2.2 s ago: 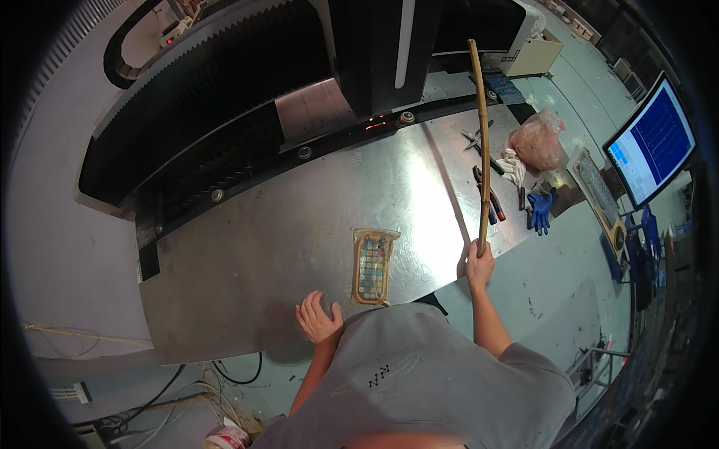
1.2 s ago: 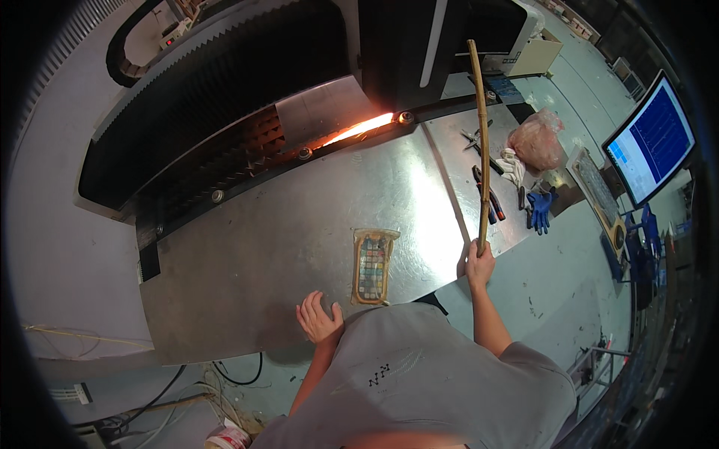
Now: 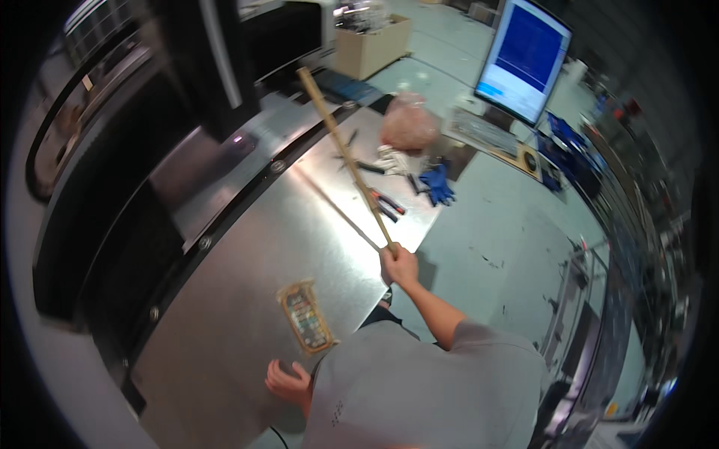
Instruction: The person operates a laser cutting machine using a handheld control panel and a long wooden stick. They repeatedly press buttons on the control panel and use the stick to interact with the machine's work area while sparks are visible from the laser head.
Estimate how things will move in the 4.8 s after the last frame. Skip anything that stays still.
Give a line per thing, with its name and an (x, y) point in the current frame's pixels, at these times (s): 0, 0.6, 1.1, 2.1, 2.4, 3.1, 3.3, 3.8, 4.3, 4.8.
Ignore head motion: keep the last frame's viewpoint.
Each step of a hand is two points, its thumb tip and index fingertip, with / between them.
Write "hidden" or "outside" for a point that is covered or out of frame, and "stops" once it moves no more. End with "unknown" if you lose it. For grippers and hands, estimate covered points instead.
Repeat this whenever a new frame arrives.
long bamboo stick: (349, 159) (348, 160) (353, 155) (356, 152) (331, 156) (223, 159) (214, 152) (206, 146) (203, 153) (205, 155)
right hand: (384, 250)/(389, 250) (382, 247)/(388, 247) (388, 245)/(390, 246) (391, 241)/(396, 243) (382, 245)/(386, 236) (262, 187)/(260, 175) (245, 174)/(246, 164) (234, 167)/(233, 159) (228, 183)/(225, 171) (229, 185)/(226, 174)

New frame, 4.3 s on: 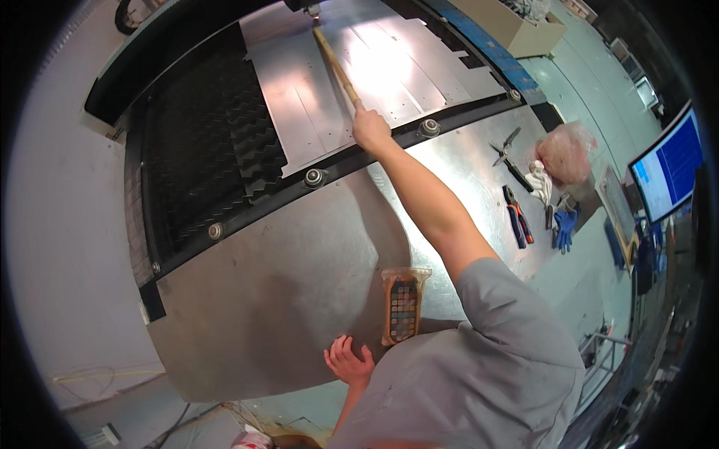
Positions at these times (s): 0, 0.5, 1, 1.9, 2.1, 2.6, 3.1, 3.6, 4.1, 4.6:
long bamboo stick: (339, 71) (341, 74) (339, 71) (360, 95) (370, 110) (389, 136) (402, 159) stops
right hand: (359, 117)/(359, 101) (360, 120)/(359, 105) (359, 118)/(359, 102) (385, 151)/(385, 129) (401, 176)/(401, 151) (427, 216)/(427, 188) (438, 239)/(439, 211) stops

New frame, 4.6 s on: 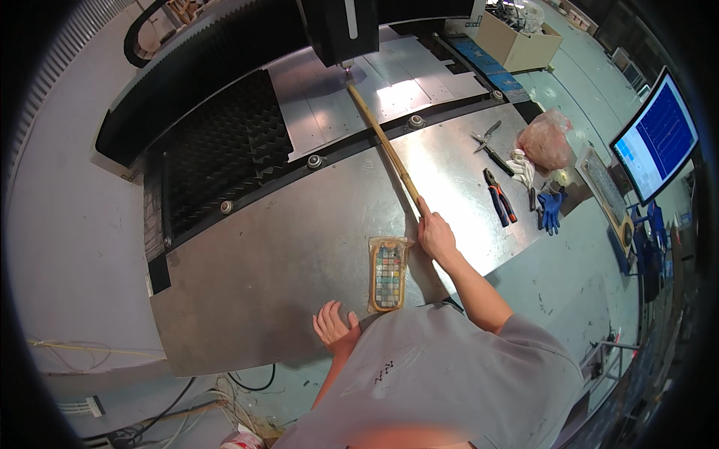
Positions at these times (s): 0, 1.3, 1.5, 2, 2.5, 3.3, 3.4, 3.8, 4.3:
long bamboo stick: (390, 149) (399, 177) (400, 179) (356, 201) (368, 227) stops
left hand: (351, 315)/(337, 304) (348, 313)/(335, 302) (348, 312)/(335, 301) (365, 278)/(357, 272) (382, 279)/(365, 272) stops
right hand: (421, 222)/(422, 196) (426, 242)/(428, 217) (429, 242)/(431, 219) (438, 228)/(431, 213) (396, 281)/(403, 289) (394, 286)/(405, 295) stops

